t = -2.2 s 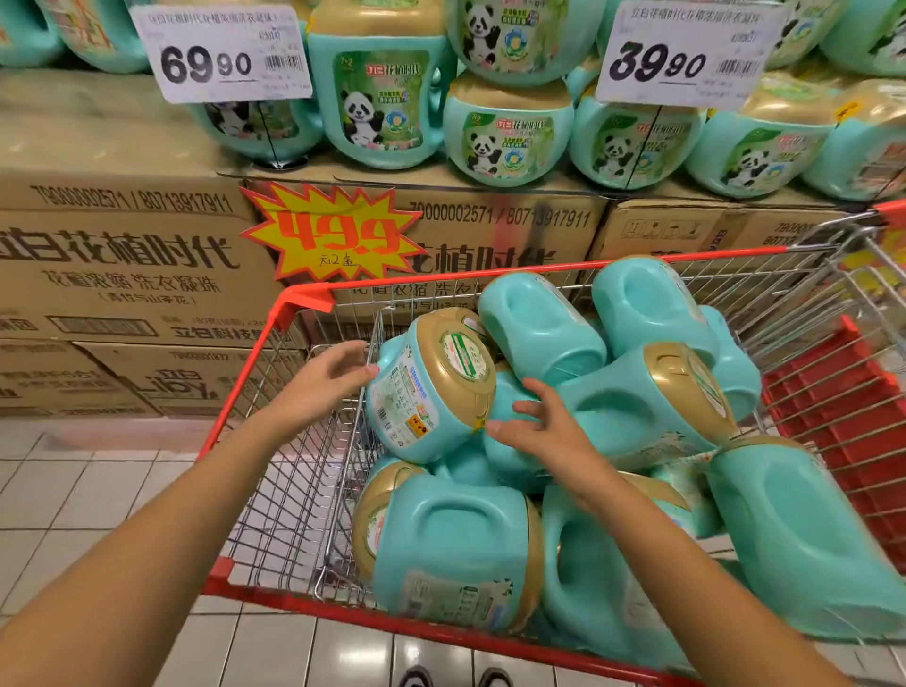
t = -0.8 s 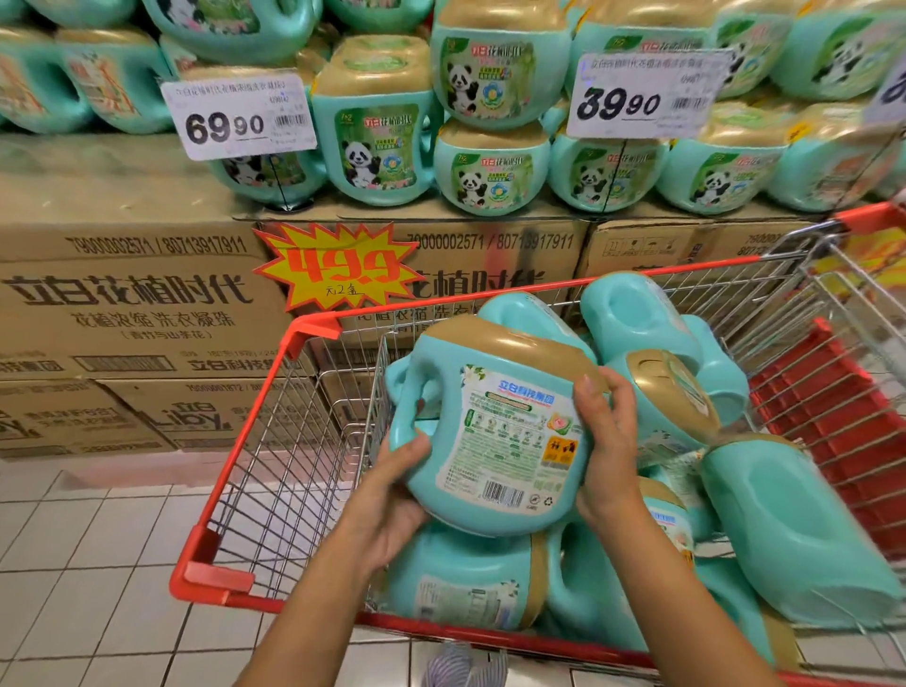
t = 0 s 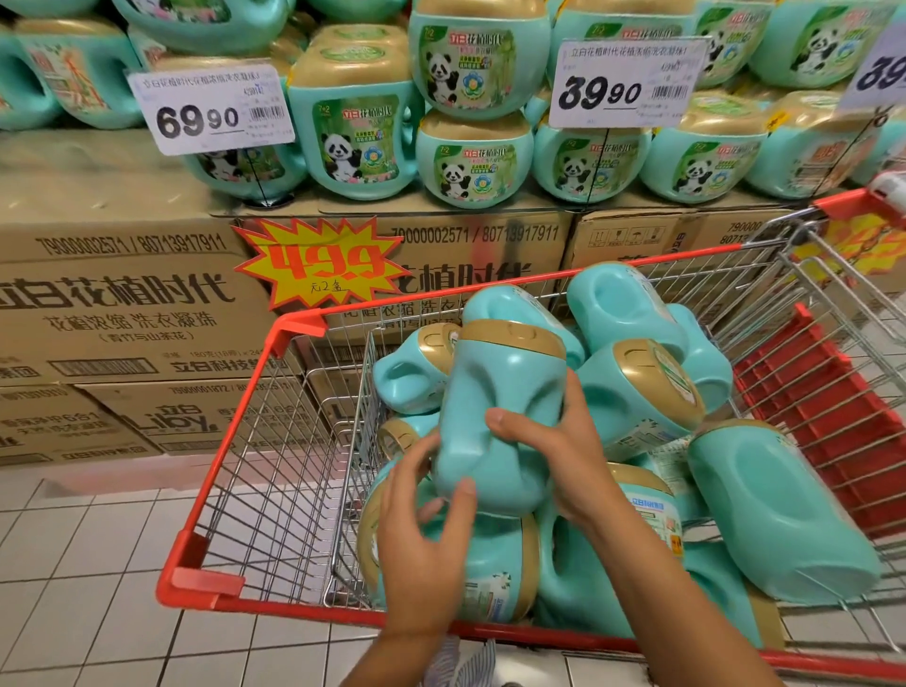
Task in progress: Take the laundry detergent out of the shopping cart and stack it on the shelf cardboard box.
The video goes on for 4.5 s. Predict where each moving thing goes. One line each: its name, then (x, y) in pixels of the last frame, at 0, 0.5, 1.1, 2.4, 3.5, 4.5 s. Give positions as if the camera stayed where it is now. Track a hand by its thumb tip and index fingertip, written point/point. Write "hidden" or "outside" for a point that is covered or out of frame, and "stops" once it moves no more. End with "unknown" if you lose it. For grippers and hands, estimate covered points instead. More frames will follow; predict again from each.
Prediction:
teal detergent jug with gold lid: (500, 416) (486, 432) (185, 488) outside outside outside
left hand: (469, 477)/(450, 440) (414, 415)/(439, 409) (83, 504)/(95, 476) outside outside outside
right hand: (484, 425)/(519, 372) (546, 425)/(502, 395) (288, 411)/(264, 461) outside outside outside

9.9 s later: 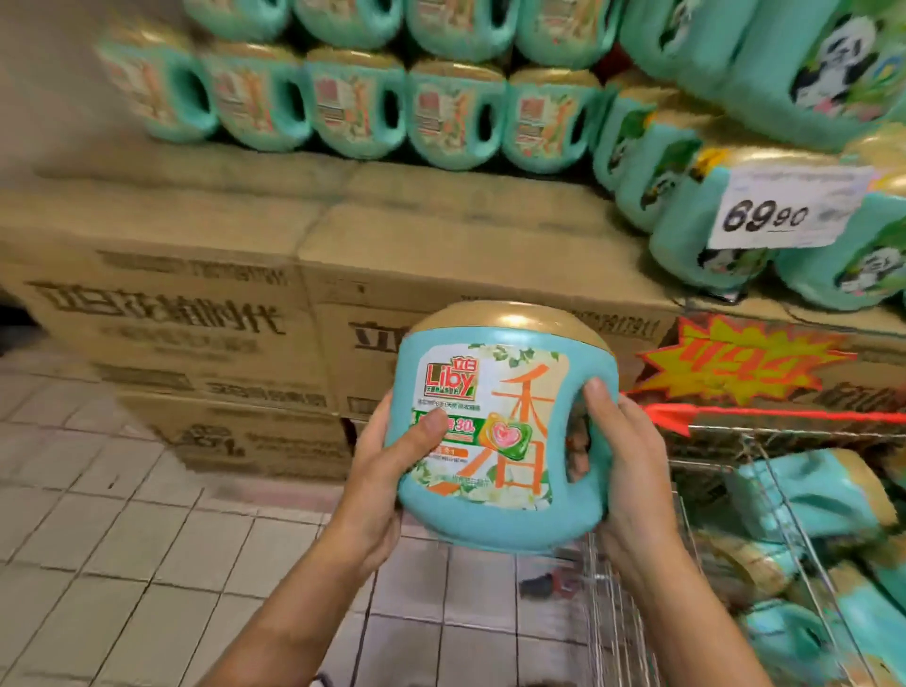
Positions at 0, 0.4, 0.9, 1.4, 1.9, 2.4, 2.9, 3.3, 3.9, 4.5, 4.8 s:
teal detergent jug with gold lid: (505, 425) (85, 317) outside outside outside outside outside outside outside hidden hidden
left hand: (443, 424)/(439, 388) (41, 322)/(103, 298) outside outside outside outside outside outside (33, 141)/(36, 132) (81, 285)/(78, 286) (188, 422)/(192, 429)
right hand: (576, 380)/(568, 408) (214, 276)/(230, 304) (54, 106)/(74, 138) (39, 10)/(95, 36) outside outside outside outside (127, 174)/(121, 167) (38, 473)/(49, 459) outside

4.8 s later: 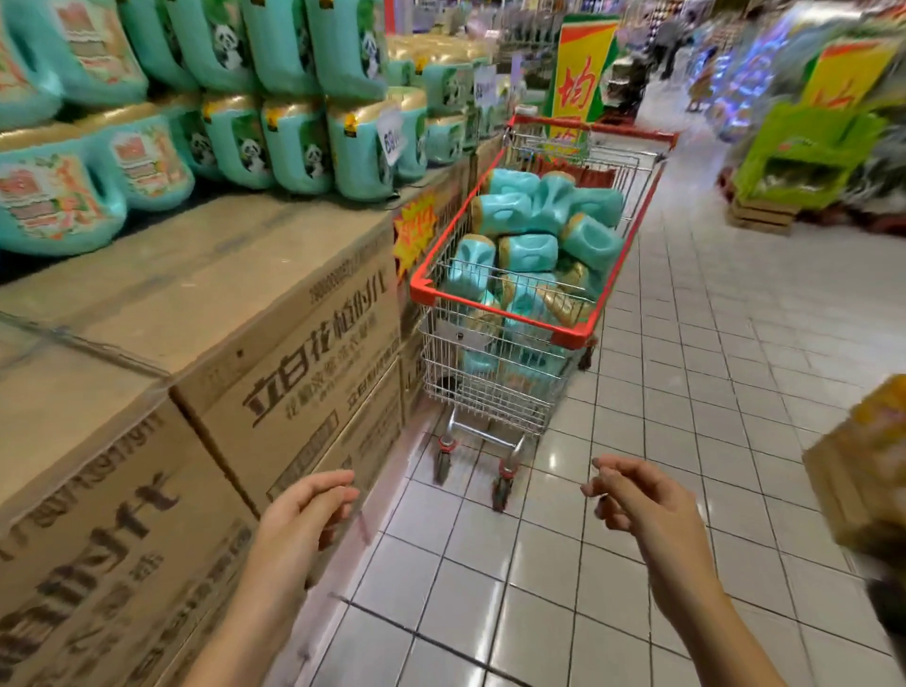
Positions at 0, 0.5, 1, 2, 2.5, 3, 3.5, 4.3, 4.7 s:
teal detergent jug with gold lid: (552, 201) (552, 201) (552, 201) (553, 204) (555, 194) (568, 172) (575, 195) (572, 278) (417, 255)
left hand: (352, 486)/(367, 473) (476, 365)/(486, 355) (522, 249)/(528, 242) (556, 201)/(533, 200) (546, 189)/(533, 192) (556, 172)/(546, 176) (576, 191)/(555, 202) (581, 282)/(565, 283) (419, 247)/(376, 256)
right hand: (605, 467)/(594, 462) (637, 372)/(630, 365) (626, 242)/(622, 237) (570, 216)/(563, 207) (571, 198)/(563, 192) (585, 164)/(566, 168) (588, 180)/(558, 188) (585, 249)/(525, 274) (437, 223)/(392, 222)

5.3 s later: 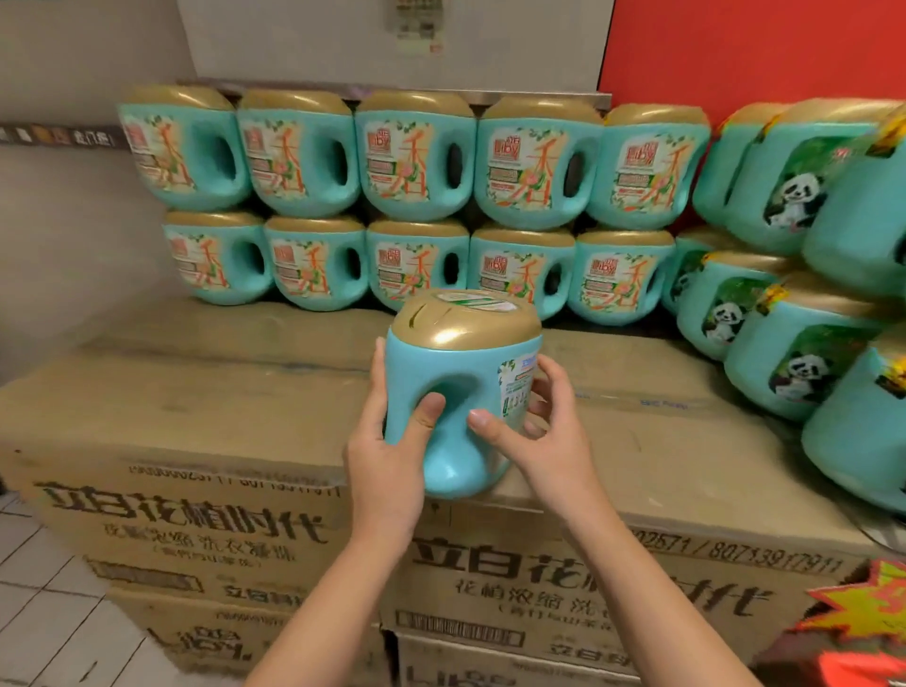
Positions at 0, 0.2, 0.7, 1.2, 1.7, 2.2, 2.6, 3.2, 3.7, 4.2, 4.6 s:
teal detergent jug with gold lid: (462, 391) (451, 362) (487, 351) (531, 343) (606, 310) (627, 290) (630, 292) (630, 281) stops
left hand: (439, 395)/(381, 337) (442, 373)/(385, 323) (438, 372)/(436, 337) (490, 339)/(478, 302) (579, 347)/(543, 291) (609, 321)/(566, 288) (590, 326)/(569, 287) (696, 436)/(716, 432) outside outside outside
right hand: (471, 420)/(521, 350) (468, 395)/(515, 333) (548, 379)/(556, 356) (587, 369)/(600, 345) (633, 320)/(677, 311) (632, 313)/(660, 319) (634, 313)/(666, 323) (863, 552)/(869, 538) outside outside outside

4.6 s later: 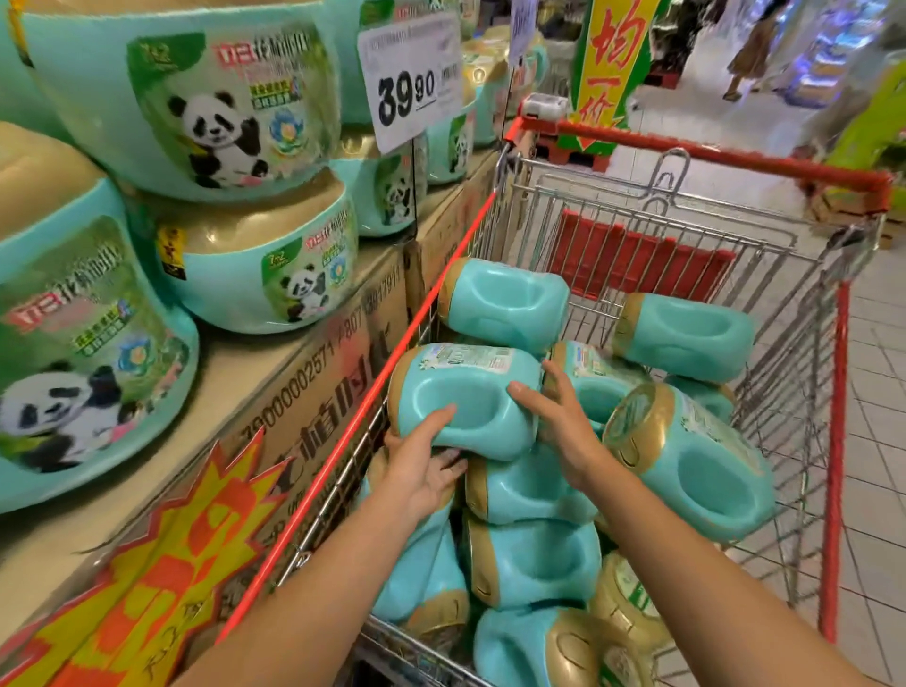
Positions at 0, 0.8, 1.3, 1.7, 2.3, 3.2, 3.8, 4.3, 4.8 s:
teal detergent jug with gold lid: (466, 399) (353, 590) hidden hidden hidden hidden hidden hidden hidden
left hand: (460, 409)/(431, 414) (248, 657)/(232, 485) unknown
right hand: (509, 387)/(533, 358) (463, 668)/(486, 496) unknown

